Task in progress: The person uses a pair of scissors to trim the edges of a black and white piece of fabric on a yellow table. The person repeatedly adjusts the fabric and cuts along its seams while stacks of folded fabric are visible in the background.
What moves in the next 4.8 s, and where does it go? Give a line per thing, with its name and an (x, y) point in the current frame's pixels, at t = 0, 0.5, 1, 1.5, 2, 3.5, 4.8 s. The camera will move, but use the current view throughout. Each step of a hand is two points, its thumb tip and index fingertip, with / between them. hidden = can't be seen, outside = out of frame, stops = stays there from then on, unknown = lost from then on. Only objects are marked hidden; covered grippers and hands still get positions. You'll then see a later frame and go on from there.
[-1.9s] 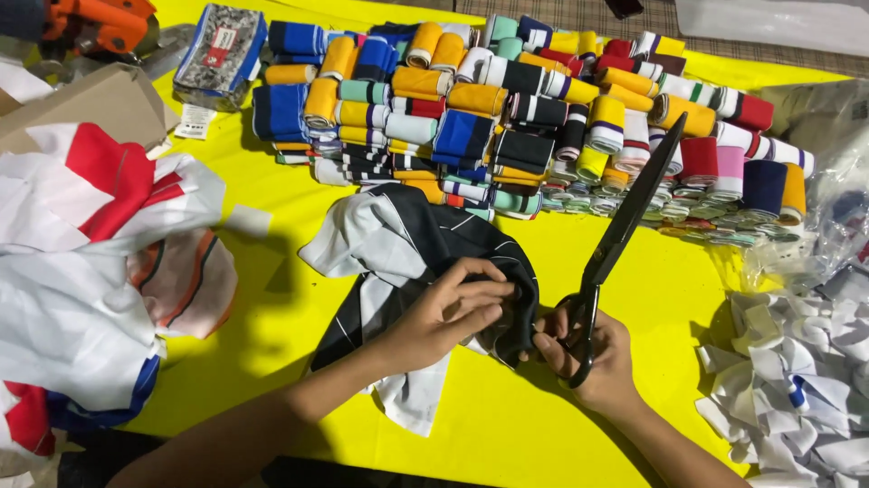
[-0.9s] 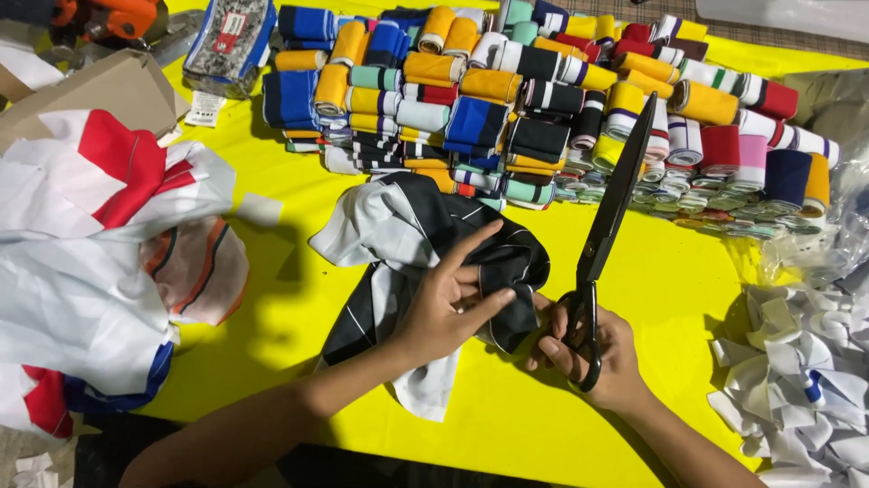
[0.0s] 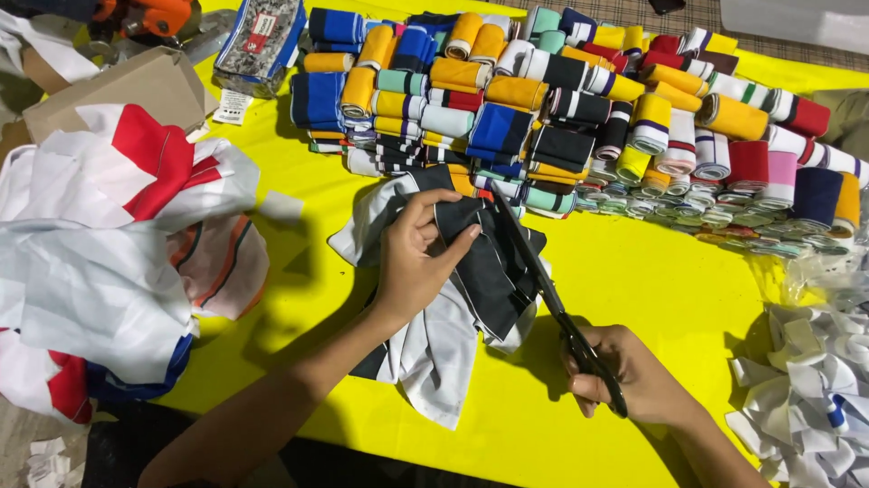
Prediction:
large black scissors: (551, 298) (541, 299) (538, 307) (535, 306) (538, 307) stops
left hand: (476, 233)/(462, 203) (455, 213)/(451, 180) (474, 240)/(459, 182) (448, 220)/(443, 166) (478, 248)/(454, 177) (492, 264)/(463, 188) (502, 279)/(470, 192)
right hand: (569, 383)/(577, 382) (600, 396)/(586, 401) (608, 406)/(585, 408) (626, 401)/(587, 406) (600, 404)/(580, 403) (566, 392)/(568, 401) (574, 392)/(570, 398)

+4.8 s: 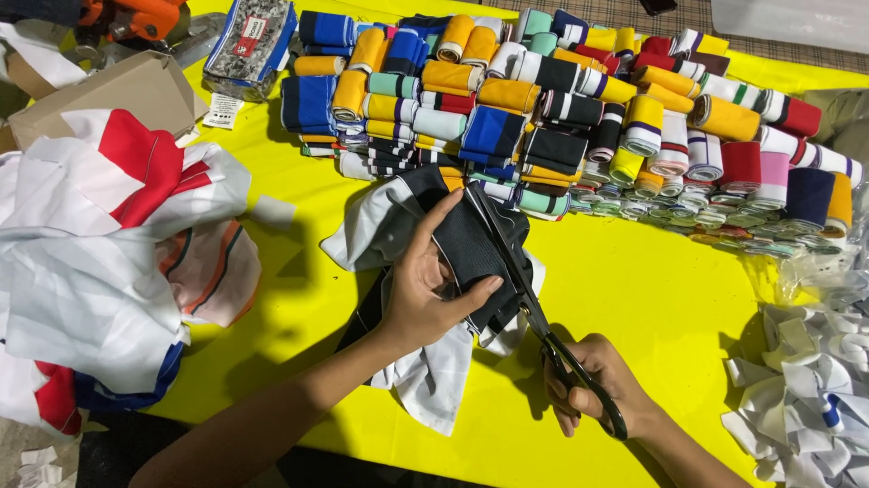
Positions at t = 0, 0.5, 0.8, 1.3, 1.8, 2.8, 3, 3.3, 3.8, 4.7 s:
left hand: (496, 283)/(462, 195) (499, 291)/(461, 197) (499, 291)/(464, 195) (503, 296)/(468, 193) (503, 293)/(467, 194) (476, 256)/(459, 189) (477, 257)/(458, 190) (479, 261)/(455, 190) (487, 266)/(462, 191) (493, 275)/(462, 187)
right hand: (570, 396)/(566, 401) (571, 400)/(565, 401) (573, 396)/(577, 401) (578, 397)/(575, 398) (559, 381)/(570, 398) (570, 404)/(565, 402) (568, 398)/(561, 401) (557, 397)/(554, 409) (565, 408)/(565, 404) (547, 395)/(556, 403)

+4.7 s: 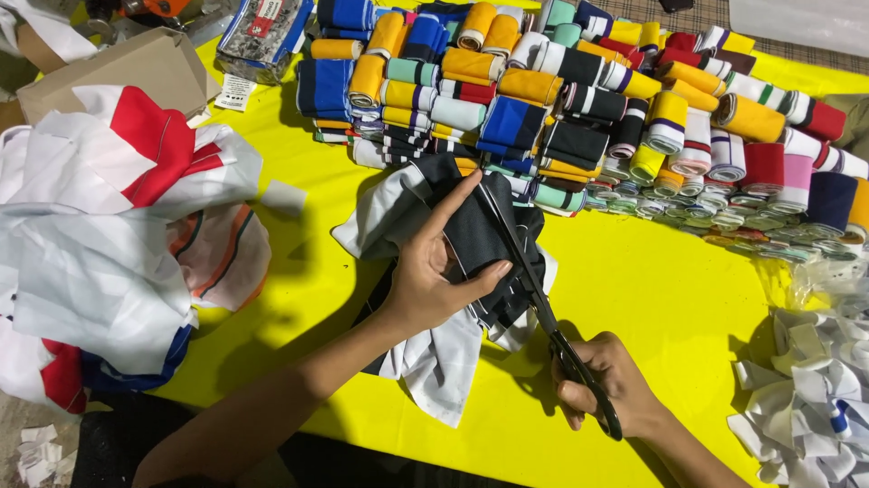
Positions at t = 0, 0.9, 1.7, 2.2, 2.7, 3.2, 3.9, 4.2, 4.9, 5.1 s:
large black scissors: (543, 308) (543, 310) (538, 255) (534, 264) stops
left hand: (505, 267)/(478, 177) (512, 279)/(482, 176) (484, 190)/(462, 111) (490, 222)/(473, 140) (490, 223)/(469, 136) (491, 223)/(467, 137) (484, 212)/(457, 134) (466, 194)/(446, 138) (460, 192)/(446, 150) (466, 193)/(454, 152)
right hand: (555, 389)/(562, 397) (560, 391)/(560, 401) (559, 325)/(563, 350) (567, 340)/(565, 359) (565, 339)/(567, 357) (555, 334)/(567, 356) (560, 330)/(567, 357) (562, 334)/(567, 361) (574, 344)/(574, 363) (577, 345)/(574, 361)

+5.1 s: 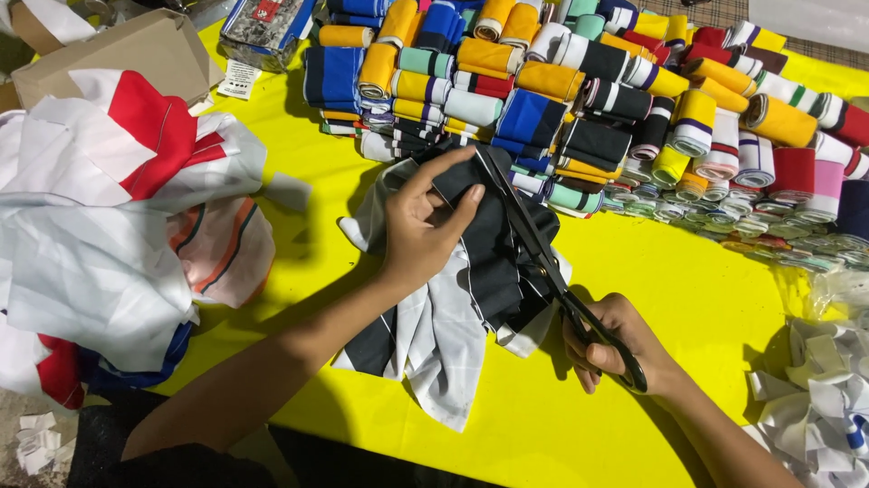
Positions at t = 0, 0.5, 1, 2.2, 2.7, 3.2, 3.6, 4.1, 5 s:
left hand: (479, 191)/(469, 148) (492, 207)/(477, 139) (493, 212)/(478, 139) (498, 221)/(475, 138) (498, 220)/(471, 139) (501, 223)/(471, 140) (501, 225)/(472, 141) (505, 232)/(475, 141) (488, 201)/(464, 141)
right hand: (593, 355)/(586, 369) (588, 357)/(585, 372) (582, 357)/(578, 369) (577, 360)/(571, 365) (571, 352)/(569, 369) (573, 357)/(572, 364) (565, 353)/(567, 366) (575, 354)/(572, 365) (567, 346)/(572, 365)

